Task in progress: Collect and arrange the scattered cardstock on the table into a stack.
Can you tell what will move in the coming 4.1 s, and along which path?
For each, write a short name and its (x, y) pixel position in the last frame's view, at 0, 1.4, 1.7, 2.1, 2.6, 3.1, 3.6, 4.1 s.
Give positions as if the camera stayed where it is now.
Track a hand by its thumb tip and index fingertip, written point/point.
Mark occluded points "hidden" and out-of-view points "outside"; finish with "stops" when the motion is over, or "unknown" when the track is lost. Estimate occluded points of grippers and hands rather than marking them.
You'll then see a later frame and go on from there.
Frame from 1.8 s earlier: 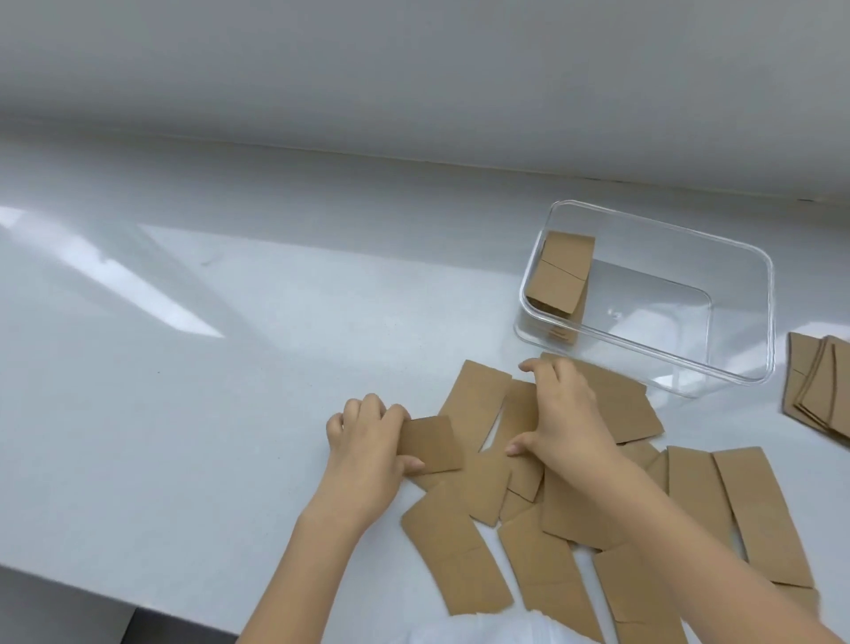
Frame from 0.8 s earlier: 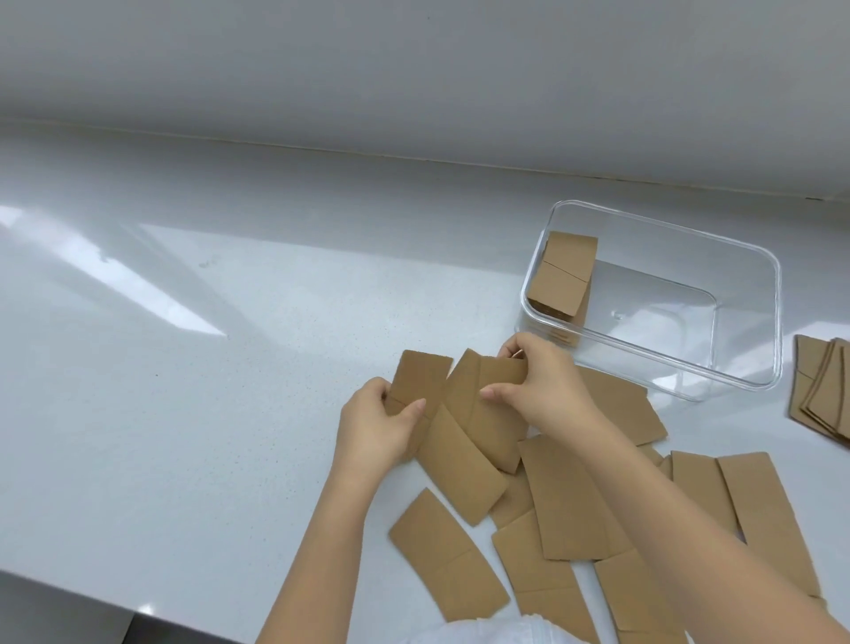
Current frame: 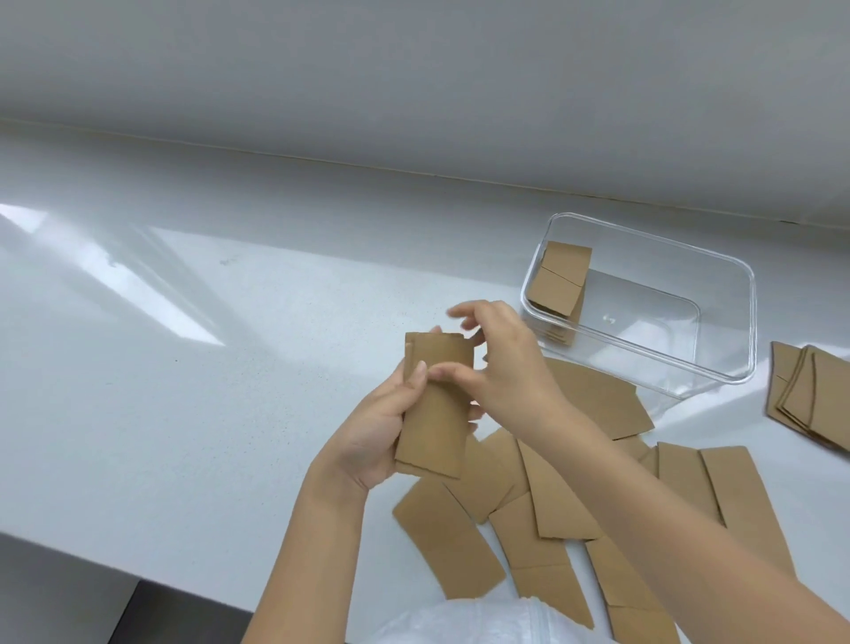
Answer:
stack of brown cardstock: (428, 409) (347, 488) (342, 509) (390, 494) (412, 481) (416, 488) (419, 508) (410, 499)
brown cardstock piece: (449, 538) (441, 545) (426, 541) (565, 471) (552, 462) (579, 524) (562, 530) (541, 473)
brown cardstock piece: (541, 564) (541, 564) (541, 564) (541, 564) (541, 564) (541, 564) (574, 563) hidden
brown cardstock piece: (502, 462) (502, 462) (502, 462) (502, 462) (502, 462) (502, 462) (502, 462) (477, 438)
left hand: (429, 361)/(451, 339) (327, 428)/(344, 410) (321, 441)/(339, 429) (371, 429)/(378, 410) (400, 417)/(401, 397) (404, 423)/(407, 401) (416, 439)/(412, 416) (408, 436)/(404, 415)
right hand: (427, 357)/(443, 318) (414, 554)/(423, 480) (421, 553)/(415, 500) (533, 477)/(571, 450) (530, 464)/(554, 445) (545, 534)/(567, 517) (547, 532)/(567, 499) (524, 474)/(539, 449)

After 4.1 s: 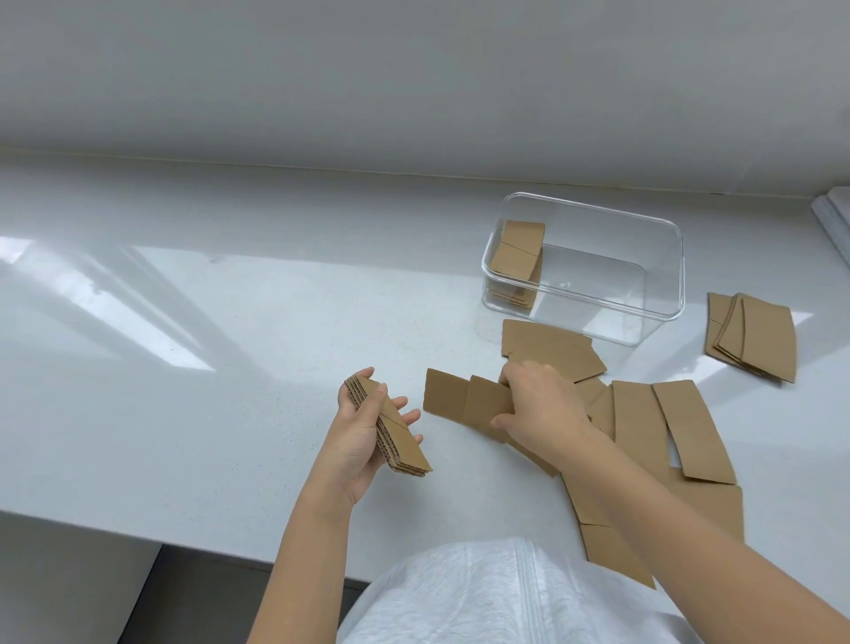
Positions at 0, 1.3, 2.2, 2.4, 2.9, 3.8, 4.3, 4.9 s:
stack of brown cardstock: (389, 425) (446, 392) (465, 387) (461, 389) (480, 398) (546, 437) (531, 431) (549, 438)
brown cardstock piece: (604, 528) (604, 528) (577, 421) (563, 423) (709, 409) (784, 445) (733, 495) (750, 423)
brown cardstock piece: (693, 432) (693, 432) (693, 432) (693, 432) (714, 460) hidden hidden hidden
brown cardstock piece: (704, 505) (704, 505) (704, 505) (704, 505) (704, 505) (704, 505) (709, 499) (656, 453)
left hand: (387, 382)/(383, 367) (461, 375)/(463, 336) (481, 369)/(481, 327) (480, 373)/(479, 330) (498, 374)/(496, 333) (573, 410)/(548, 378) (556, 403)/(527, 373) (575, 400)/(553, 391)
right hand: (493, 413)/(505, 391) (517, 361)/(519, 343) (577, 400)/(582, 389) (563, 398)/(571, 379) (708, 394)/(704, 376) (763, 448)/(764, 421) (707, 489)/(716, 459) (719, 406)/(707, 392)

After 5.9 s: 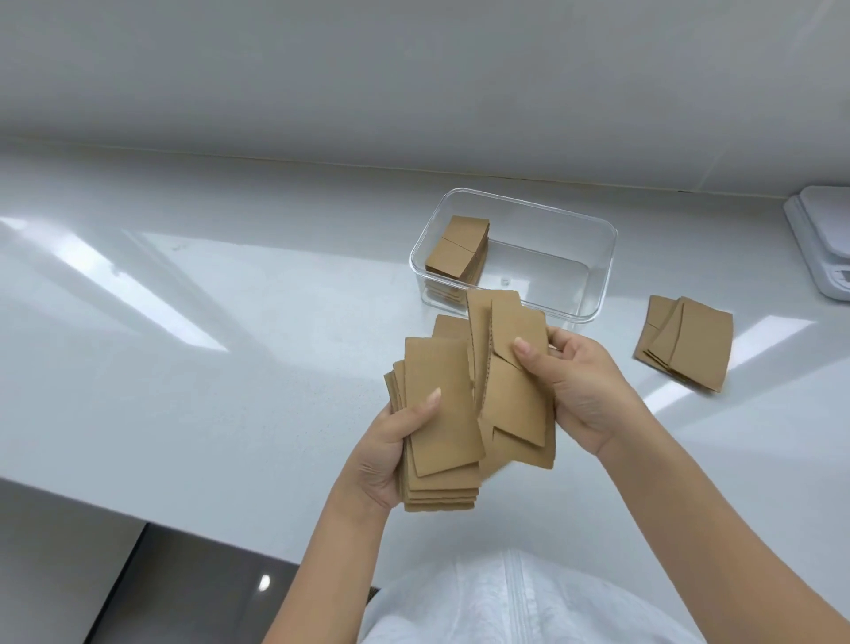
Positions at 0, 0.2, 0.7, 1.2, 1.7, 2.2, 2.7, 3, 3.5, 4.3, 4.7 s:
stack of brown cardstock: (436, 425) (426, 431) (405, 429) (410, 411) (425, 421) (398, 454) (368, 403) (367, 403) (361, 407) (358, 391) (352, 379)
brown cardstock piece: (518, 372) (500, 389) (488, 390) (512, 371) (472, 402) hidden hidden hidden hidden hidden hidden
brown cardstock piece: (442, 405) (436, 413) (417, 416) hidden hidden hidden hidden hidden hidden hidden hidden
brown cardstock piece: (495, 431) (495, 431) (495, 431) (495, 431) (495, 431) (495, 431) (497, 431) (506, 412) (470, 409) (464, 363) (456, 343)
brown cardstock piece: (465, 409) (465, 409) (465, 409) (465, 409) (465, 409) (465, 409) (465, 409) (465, 409) (449, 414) hidden hidden
brown cardstock piece: (476, 367) (476, 367) (476, 367) (476, 367) (476, 367) (476, 367) (476, 367) (476, 367) (476, 367) (436, 357) (432, 377)
left hand: (456, 401)/(467, 386) (456, 421)/(457, 396) (420, 395)/(427, 354) (427, 386)/(405, 334) (417, 364)/(439, 353) (405, 455)/(431, 426) (375, 381)/(395, 377) (379, 378)/(392, 374) (370, 382)/(385, 374) (367, 367)/(379, 360) (362, 356)/(373, 349)
right hand: (509, 341)/(504, 325) (485, 360)/(477, 345) (470, 363)/(479, 338) (498, 343)/(514, 314) (459, 375)/(447, 366) (403, 413)/(411, 404) (502, 432)/(521, 400) (512, 416)/(520, 408) (476, 417)/(512, 389) (471, 366)/(493, 351) (473, 353)/(481, 345)

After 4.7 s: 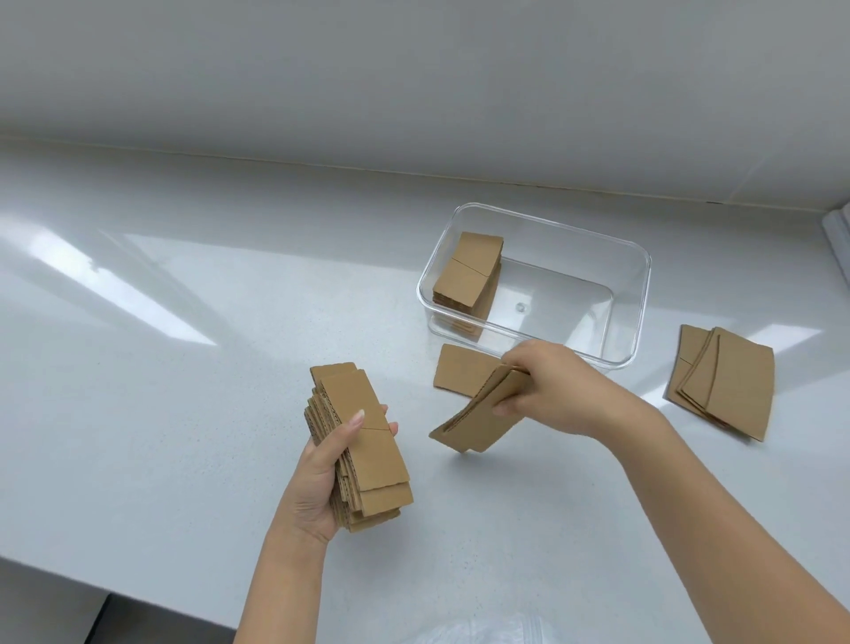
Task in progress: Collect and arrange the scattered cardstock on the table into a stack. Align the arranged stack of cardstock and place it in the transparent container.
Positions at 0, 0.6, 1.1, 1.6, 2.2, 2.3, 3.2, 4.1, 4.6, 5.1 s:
stack of brown cardstock: (359, 444) (366, 442) (368, 457) (429, 458) (607, 448) (636, 426) (758, 369) (748, 431) (591, 446) (538, 454)
brown cardstock piece: (483, 409) (487, 461) (471, 454) (502, 459) (643, 434) hidden hidden hidden hidden hidden
brown cardstock piece: (446, 421) (441, 467) (438, 473) hidden hidden hidden hidden hidden hidden hidden
brown cardstock piece: (467, 370) (467, 370) (447, 428) hidden hidden hidden hidden hidden hidden hidden
left hand: (372, 427)/(381, 397) (381, 432)/(393, 399) (382, 444)/(393, 413) (447, 421)/(469, 421) (650, 474)/(664, 433) (732, 479)/(706, 414) (776, 332)/(715, 338) (753, 387)/(708, 363) (591, 477)/(596, 364) (526, 478)/(516, 432)
right hand: (496, 405)/(507, 399) (491, 445)/(505, 431) (462, 438)/(460, 406) (498, 439)/(499, 387) (612, 386)/(633, 327) (647, 368)/(609, 352) (791, 344)/(772, 352) (729, 409)/(738, 386) (600, 455)/(588, 399) (530, 465)/(529, 424)

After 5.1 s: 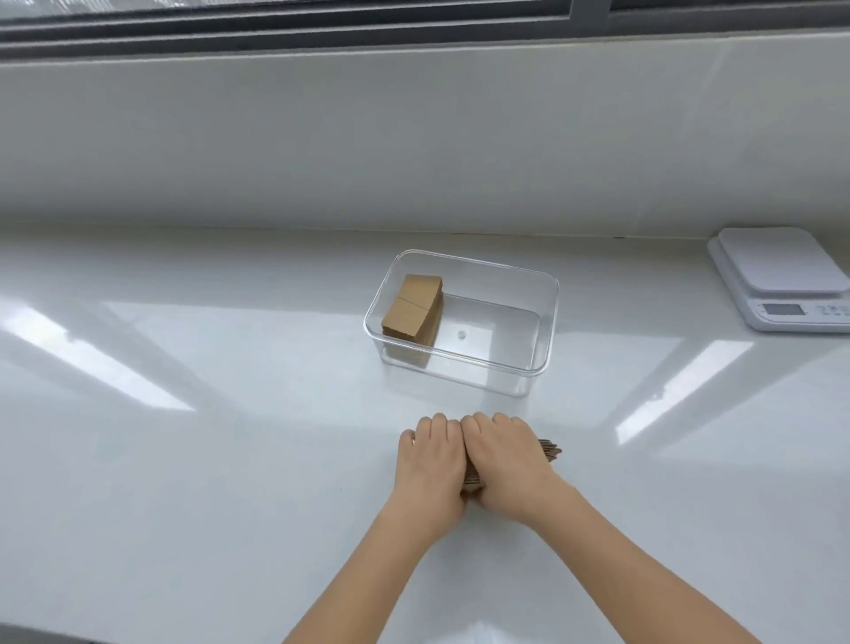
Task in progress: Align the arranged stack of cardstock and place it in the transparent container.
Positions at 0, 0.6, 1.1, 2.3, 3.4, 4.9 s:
stack of brown cardstock: (475, 461) (483, 444) (481, 440) (477, 435) (470, 428) (480, 423)
brown cardstock piece: hidden hidden hidden hidden (395, 382) (396, 413)
left hand: (466, 484)/(456, 443) (484, 459)/(497, 387) (499, 470)/(489, 358) (453, 425)/(466, 432) (344, 346)/(365, 324) (416, 410)/(443, 421)
right hand: (469, 471)/(466, 434) (450, 485)/(466, 421) (451, 482)/(471, 414) (455, 480)/(473, 409) (455, 475)/(470, 406) (451, 434)/(476, 390)

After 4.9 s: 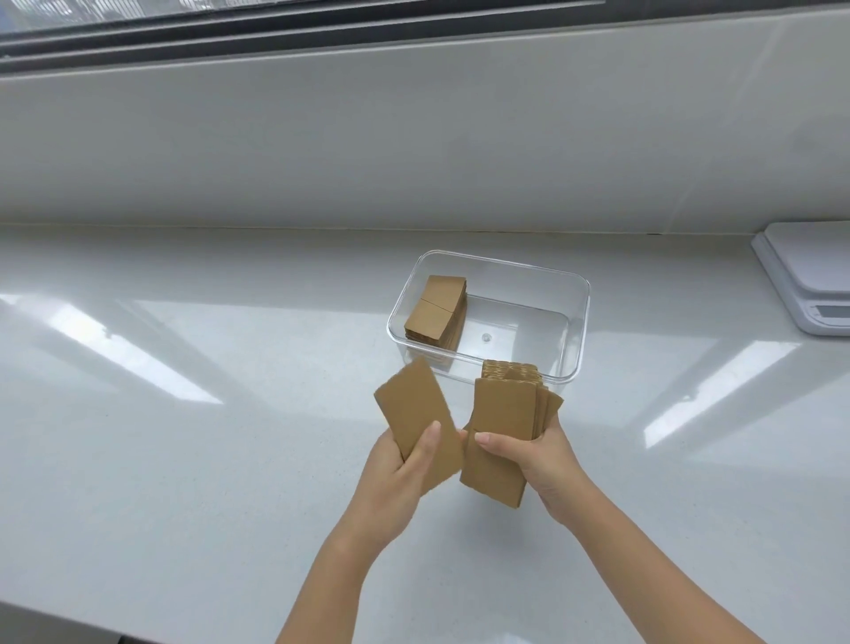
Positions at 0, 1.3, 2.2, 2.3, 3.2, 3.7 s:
stack of brown cardstock: (506, 432) (482, 440) (475, 447) (477, 445) (510, 302) (517, 302)
left hand: (440, 419)/(468, 430) (518, 462)/(474, 379) (445, 401)/(468, 387) (447, 404)/(474, 387) (507, 301)/(517, 299) (518, 290)/(509, 299)
right hand: (477, 443)/(501, 396) (459, 500)/(481, 403) (466, 479)/(481, 423) (461, 477)/(481, 425) (526, 244)/(487, 300) (581, 315)/(589, 284)

